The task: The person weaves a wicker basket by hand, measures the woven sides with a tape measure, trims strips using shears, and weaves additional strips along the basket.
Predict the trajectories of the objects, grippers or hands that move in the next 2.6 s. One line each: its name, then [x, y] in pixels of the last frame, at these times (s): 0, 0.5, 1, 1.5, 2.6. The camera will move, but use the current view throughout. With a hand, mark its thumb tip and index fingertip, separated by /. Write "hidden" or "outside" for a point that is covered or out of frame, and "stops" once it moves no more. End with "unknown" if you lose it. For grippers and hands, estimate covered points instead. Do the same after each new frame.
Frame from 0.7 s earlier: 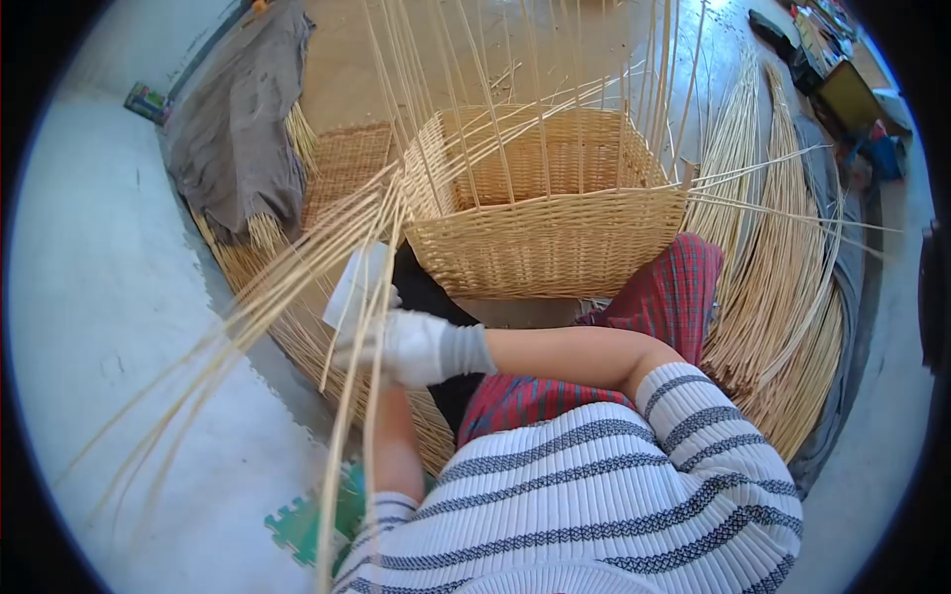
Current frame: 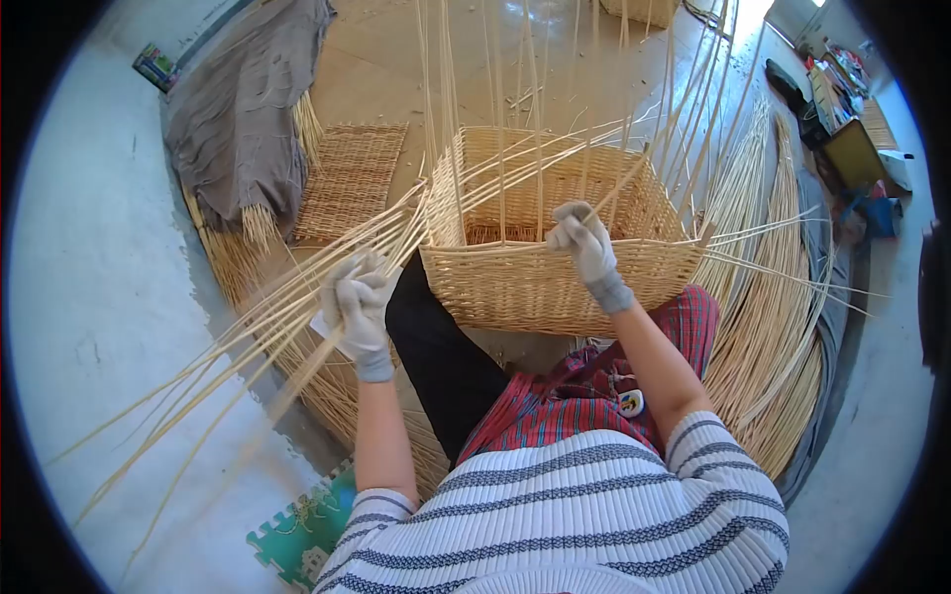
long wicker weaving strip: [612, 193] [698, 214] [430, 88] [632, 243] [736, 163]
small bunch of long wicker strips: [327, 349] [400, 394] stops
left hand: [344, 284]/[350, 262] [469, 251]/[430, 220] [456, 231]/[426, 213] [455, 243]/[458, 248] [533, 205]/[499, 200]
right hand: [572, 213]/[561, 213] [566, 225]/[564, 220] [434, 124]/[434, 103] [597, 234]/[591, 226] [624, 219]/[615, 225]

